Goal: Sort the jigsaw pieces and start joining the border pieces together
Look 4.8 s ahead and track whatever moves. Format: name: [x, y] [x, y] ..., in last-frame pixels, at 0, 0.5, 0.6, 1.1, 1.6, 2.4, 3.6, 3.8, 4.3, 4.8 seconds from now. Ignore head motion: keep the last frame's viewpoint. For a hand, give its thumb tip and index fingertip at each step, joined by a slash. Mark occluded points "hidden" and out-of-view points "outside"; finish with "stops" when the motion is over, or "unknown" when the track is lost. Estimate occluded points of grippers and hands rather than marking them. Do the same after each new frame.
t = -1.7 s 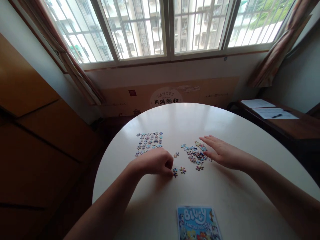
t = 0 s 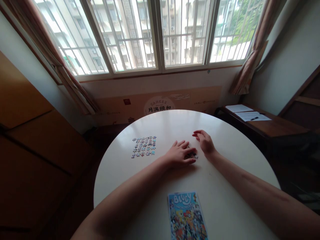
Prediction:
pile of loose jigsaw pieces: [189, 153] [188, 162] [188, 162] [187, 165] [183, 165] stops
dark blue jigsaw piece: hidden [200, 161] [200, 161] [196, 161] [195, 144] [178, 138] [173, 136] stops
light blue jigsaw piece: hidden hidden hidden hidden hidden hidden hidden [176, 152] [176, 149] [180, 135]
left hand: [196, 162]/[196, 151] [194, 174]/[197, 159] [193, 173]/[196, 160] [191, 166]/[193, 156] [189, 167]/[190, 153] [170, 154]/[173, 156] [172, 156]/[175, 161] stops
right hand: [197, 133]/[194, 133] [194, 138]/[191, 138] [193, 139]/[190, 140] [202, 163]/[197, 163] [196, 145]/[193, 146] [180, 137]/[175, 138] [177, 142]/[175, 142] [178, 150]/[175, 150] [181, 149]/[176, 151] [182, 135]/[178, 135]

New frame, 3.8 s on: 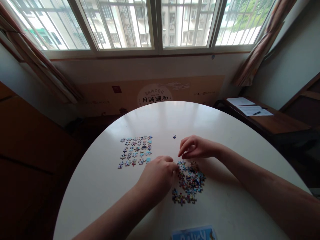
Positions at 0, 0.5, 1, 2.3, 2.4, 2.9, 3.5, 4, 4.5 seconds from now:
light blue jigsaw piece: [179, 162] [178, 155] [183, 135] hidden hidden [183, 135] [178, 135] stops
right hand: [182, 158]/[179, 159] [186, 155]/[179, 159] [186, 135]/[180, 135] [178, 144]/[170, 138] [179, 143]/[171, 138] [188, 135]/[178, 133] [182, 138]/[175, 138] stops

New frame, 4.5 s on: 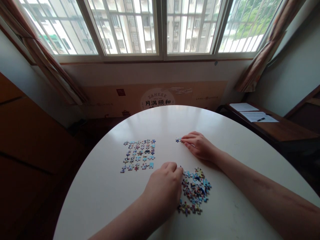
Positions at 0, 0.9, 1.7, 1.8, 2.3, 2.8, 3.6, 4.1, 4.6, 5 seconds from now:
pink and blue jigsaw piece: hidden [181, 161] [187, 141] [186, 140] stops
pale multicoloured jigsaw piece: hidden hidden hidden hidden hidden hidden [182, 167] [195, 143] [191, 141] [189, 140]
left hand: [178, 182]/[183, 178] [182, 173]/[180, 177] [179, 178]/[182, 175] [179, 178]/[182, 175] [178, 179]/[181, 175] [181, 178]/[183, 179] [173, 180]/[180, 173] [175, 179]/[180, 168] [178, 180]/[180, 164] [178, 180]/[180, 167]
right hand: [185, 143]/[179, 143] [183, 157]/[180, 158] [191, 144]/[186, 144] [190, 144]/[184, 143] [190, 144]/[183, 141] [190, 143]/[185, 142] [187, 167]/[182, 169] [198, 143]/[194, 145] [193, 140]/[190, 141] [191, 140]/[188, 142]

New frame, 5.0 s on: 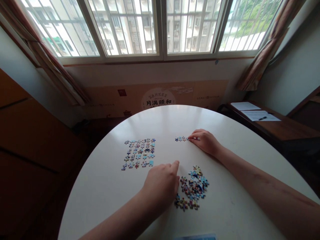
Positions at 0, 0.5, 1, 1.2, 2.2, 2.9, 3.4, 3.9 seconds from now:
pale blue jigsaw piece: hidden hidden hidden hidden [179, 155] [177, 145] stops
left hand: [177, 177]/[178, 164] [177, 177]/[178, 172] [180, 178]/[194, 175] [179, 178]/[188, 173] [175, 175]/[179, 168] [176, 182]/[180, 173] stops
right hand: [190, 139]/[187, 140] [190, 139]/[188, 140] [191, 151]/[192, 151] [193, 159]/[193, 158] [182, 156]/[181, 158] [180, 146]/[178, 148] [180, 146]/[178, 148] [182, 145]/[179, 145]

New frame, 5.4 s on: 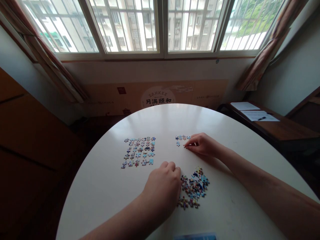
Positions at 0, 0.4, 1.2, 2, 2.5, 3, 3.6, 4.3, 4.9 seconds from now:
yellow jigsaw piece: hidden hidden [200, 171] [200, 171] [200, 171] [198, 168] [195, 154] [192, 148] [187, 144]
red and orange jigsaw piece: hidden hidden hidden hidden [200, 175] [199, 172] [194, 158] stops
left hand: [180, 180]/[178, 181] [180, 181]/[178, 181] [178, 178]/[177, 183] [172, 180]/[175, 184] unknown
right hand: [187, 147]/[184, 149] [184, 144]/[181, 145] [189, 136]/[187, 137] [198, 167]/[195, 165] [201, 164]/[196, 168] [201, 170]/[196, 171] [198, 156]/[192, 154] [193, 149]/[193, 148] [193, 146]/[187, 145]

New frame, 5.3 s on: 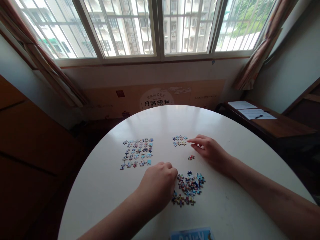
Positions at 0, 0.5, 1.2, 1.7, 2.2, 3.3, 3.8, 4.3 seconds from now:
red and orange jigsaw piece: [191, 157] [193, 152] [190, 144] stops
green and brown jigsaw piece: hidden hidden hidden hidden [180, 177] [168, 154] [167, 148] [166, 138]
navy jigsaw piece: [190, 173] [190, 173] [190, 173] [190, 173] [190, 173] [190, 174] [196, 169] [200, 145]
left hand: [173, 177]/[172, 185] [173, 179]/[172, 184] [174, 178]/[172, 184] [173, 178]/[172, 184] [167, 179]/[178, 182] [162, 160]/[168, 156] [162, 153]/[166, 151] [161, 142]/[165, 140]
right hand: [193, 146]/[187, 145] [194, 150]/[191, 154] [195, 146]/[188, 145] [196, 145]/[188, 143] [201, 151]/[193, 155] [194, 177]/[189, 177] [198, 167]/[196, 166] [202, 142]/[201, 143]

